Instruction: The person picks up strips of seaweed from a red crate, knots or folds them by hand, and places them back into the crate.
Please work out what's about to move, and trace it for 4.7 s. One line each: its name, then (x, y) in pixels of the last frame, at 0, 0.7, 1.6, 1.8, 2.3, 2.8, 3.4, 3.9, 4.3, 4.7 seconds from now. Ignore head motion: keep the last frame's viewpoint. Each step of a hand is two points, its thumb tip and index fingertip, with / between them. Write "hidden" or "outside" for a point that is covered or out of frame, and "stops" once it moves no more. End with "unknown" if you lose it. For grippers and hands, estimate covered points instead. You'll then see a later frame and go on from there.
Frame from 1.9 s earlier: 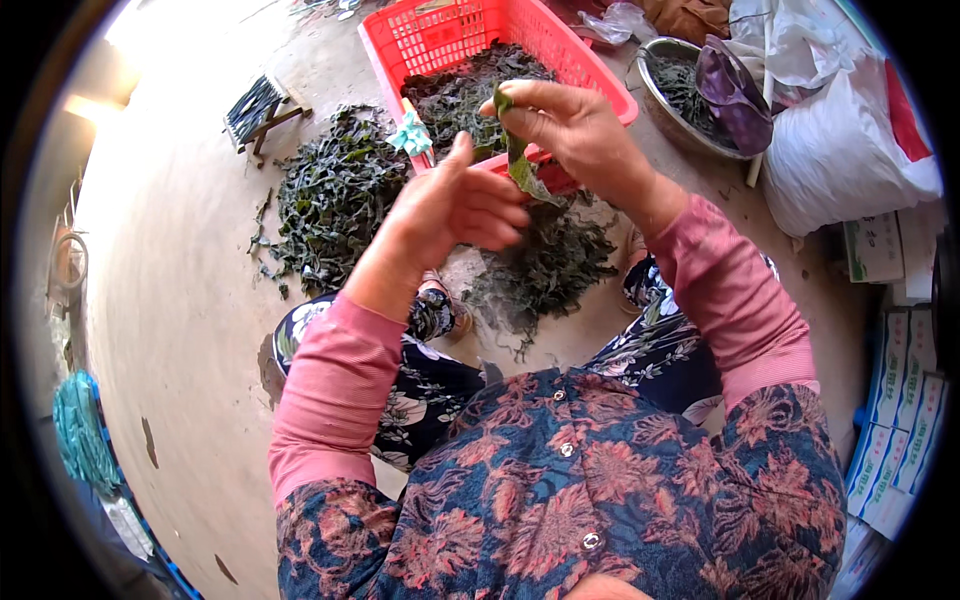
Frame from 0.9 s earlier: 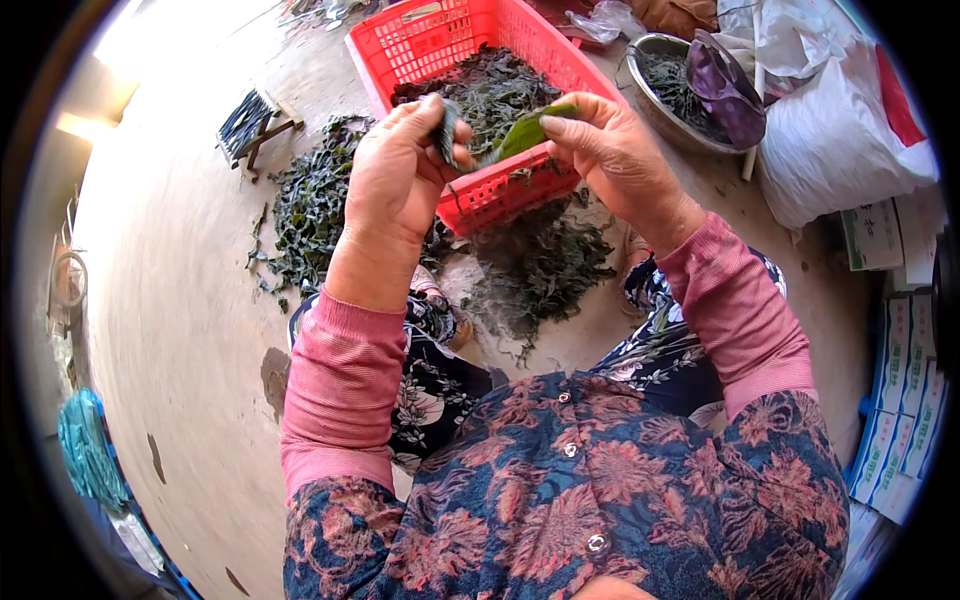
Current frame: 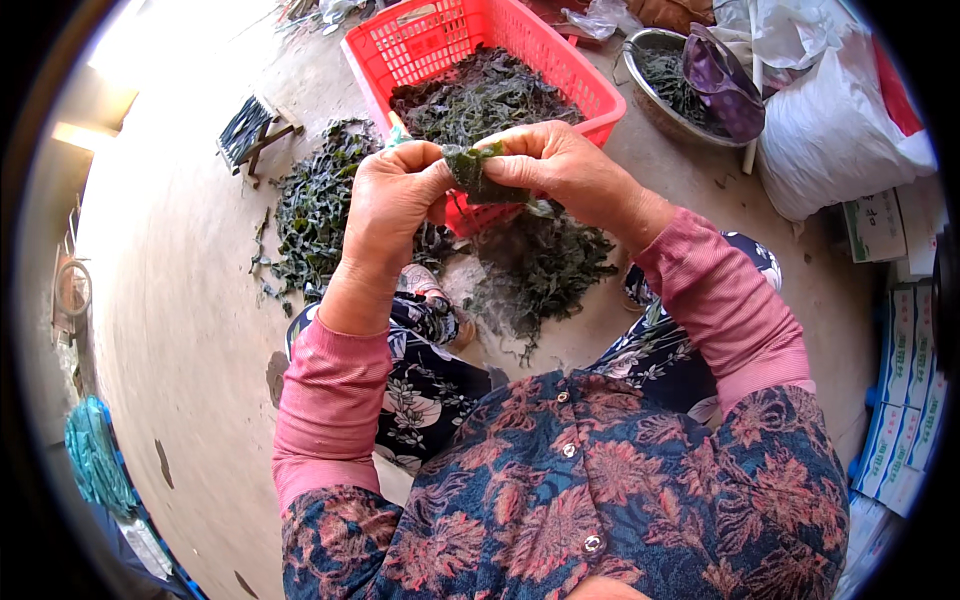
narrow green seaweed strip: (477, 171) (427, 182) hidden hidden hidden hidden hidden hidden hidden hidden
narrow green seaweed strip: hidden hidden (532, 189) (508, 134) (491, 140) (461, 152) (511, 196) (503, 187) (494, 173) (492, 189)
left hand: (464, 162)/(461, 168) (404, 186)/(406, 185) (353, 221)/(342, 215) (438, 168)/(457, 202) (419, 110)/(460, 108) (393, 112)/(407, 106) (506, 180)/(520, 173) (497, 208)/(507, 173) (482, 170)/(484, 191) (492, 186)/(501, 193)
right hand: (483, 166)/(468, 175) (458, 175)/(468, 193) (504, 174)/(505, 176) (518, 98)/(510, 97) (527, 138)/(504, 121) (539, 167)/(520, 158) (505, 157)/(478, 134) (516, 163)/(518, 182) (507, 180)/(505, 192) (509, 193)/(532, 195)

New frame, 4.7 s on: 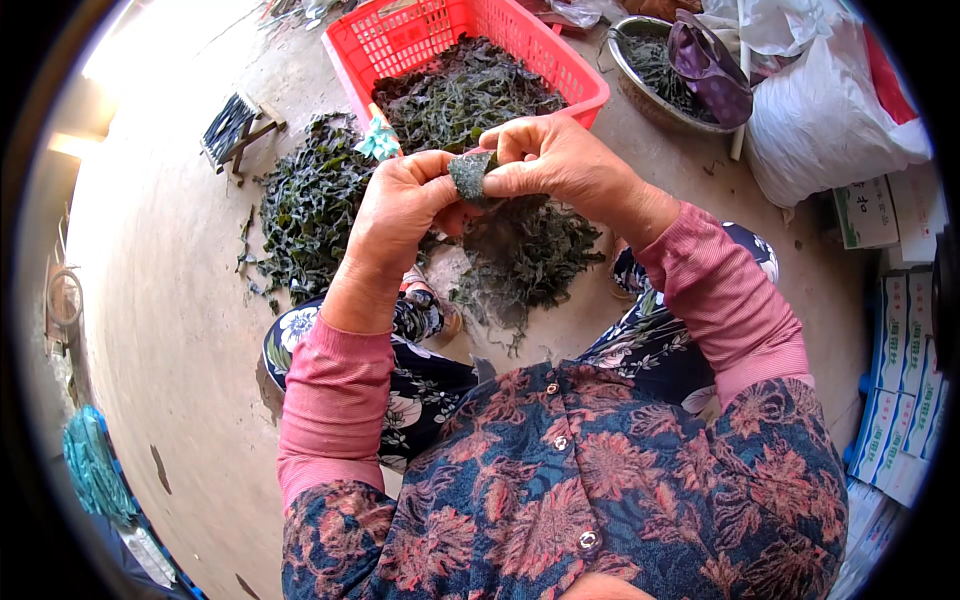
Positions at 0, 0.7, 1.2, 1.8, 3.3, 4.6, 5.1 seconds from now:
wide dark seaweed sheet: hidden hidden hidden hidden (470, 124) (484, 150) (491, 191)
left hand: (471, 171)/(480, 179) (234, 179)/(227, 172) (372, 222)/(378, 185) (382, 256)/(388, 217) (442, 92)/(450, 89) (422, 111)/(455, 105) (492, 167)/(506, 149)
right hand: (487, 179)/(512, 180) (576, 56)/(579, 58) (545, 69)/(551, 70) (515, 75)/(523, 76) (502, 114)/(490, 105) (508, 89)/(515, 94) (498, 122)/(501, 118)

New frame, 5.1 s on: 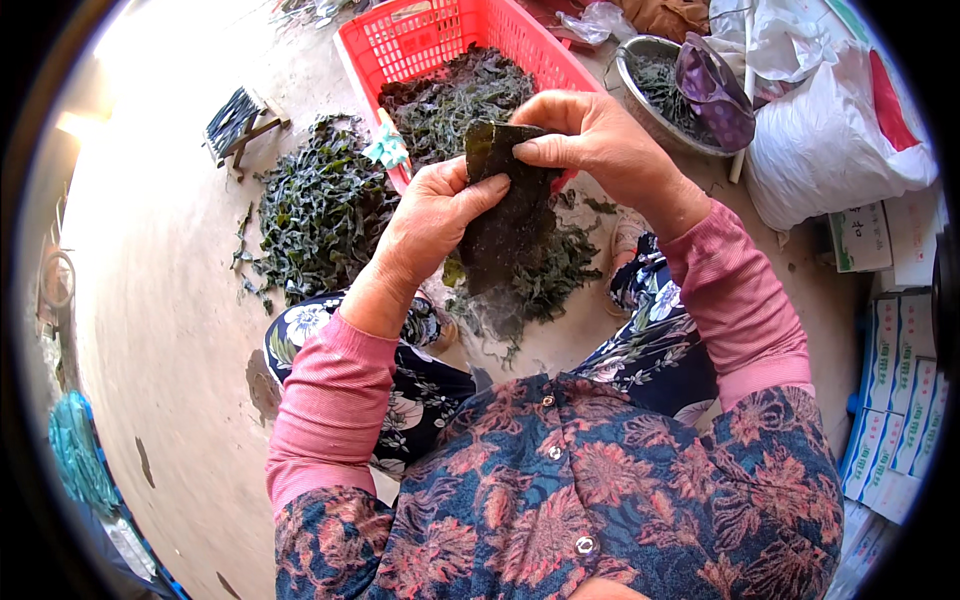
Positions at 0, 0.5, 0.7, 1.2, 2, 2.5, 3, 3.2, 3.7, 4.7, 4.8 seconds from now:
wide dark seaweed sheet: (506, 207) (517, 181) (514, 178) (509, 191) (500, 203) (473, 206) (492, 200) (494, 191) (497, 186) (496, 207) (497, 203)
left hand: (508, 184)/(521, 166) (502, 199)/(518, 176) (492, 192)/(503, 172) (481, 192)/(492, 184) (474, 179)/(491, 181) (437, 159)/(474, 163) (478, 201)/(493, 183) (479, 198)/(489, 178) (480, 200)/(475, 169) (478, 215)/(492, 193) (474, 217)/(490, 189)
right hand: (518, 140)/(520, 136) (536, 102)/(533, 109) (539, 99)/(532, 105) (532, 152)/(529, 121) (506, 168)/(516, 151) (495, 224)/(510, 215) (503, 221)/(488, 180) (507, 199)/(502, 176) (504, 186)/(505, 169) (515, 178)/(514, 165) (511, 187)/(507, 172)

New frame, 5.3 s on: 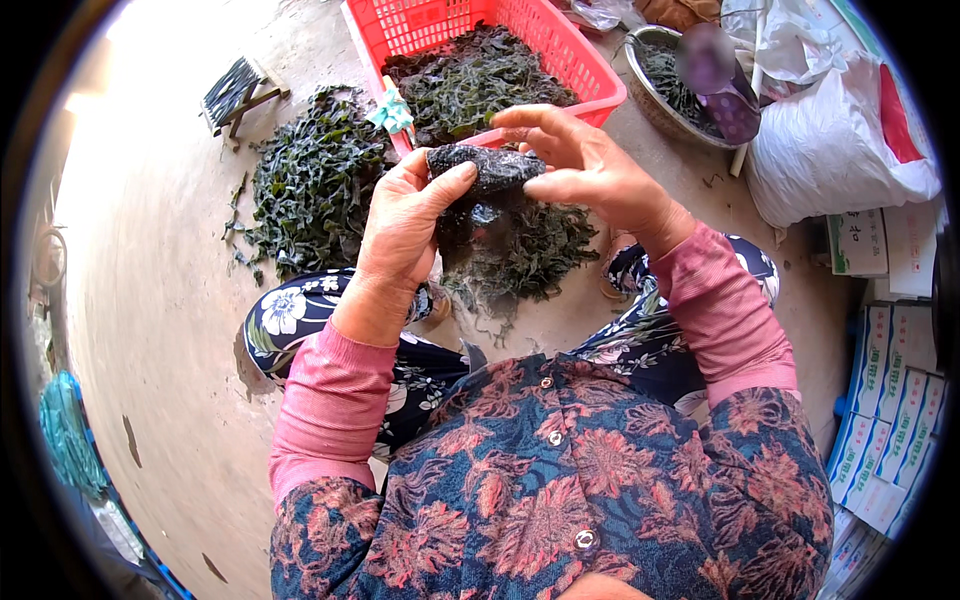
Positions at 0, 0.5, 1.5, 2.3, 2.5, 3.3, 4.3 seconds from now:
wide dark seaweed sheet: (486, 177) (458, 210) (428, 173) (417, 157) (419, 172) (408, 158) (512, 161)
left hand: (469, 166)/(474, 151) (439, 203)/(438, 199) (405, 166)/(406, 173) (394, 145)/(392, 155) (396, 159)/(396, 169) (382, 154)/(385, 160) (432, 168)/(413, 186)
right hand: (533, 175)/(499, 127) (466, 214)/(473, 211) (428, 159)/(447, 167) (423, 141)/(445, 147) (422, 154)/(443, 161) (412, 145)/(430, 145) (512, 150)/(503, 162)

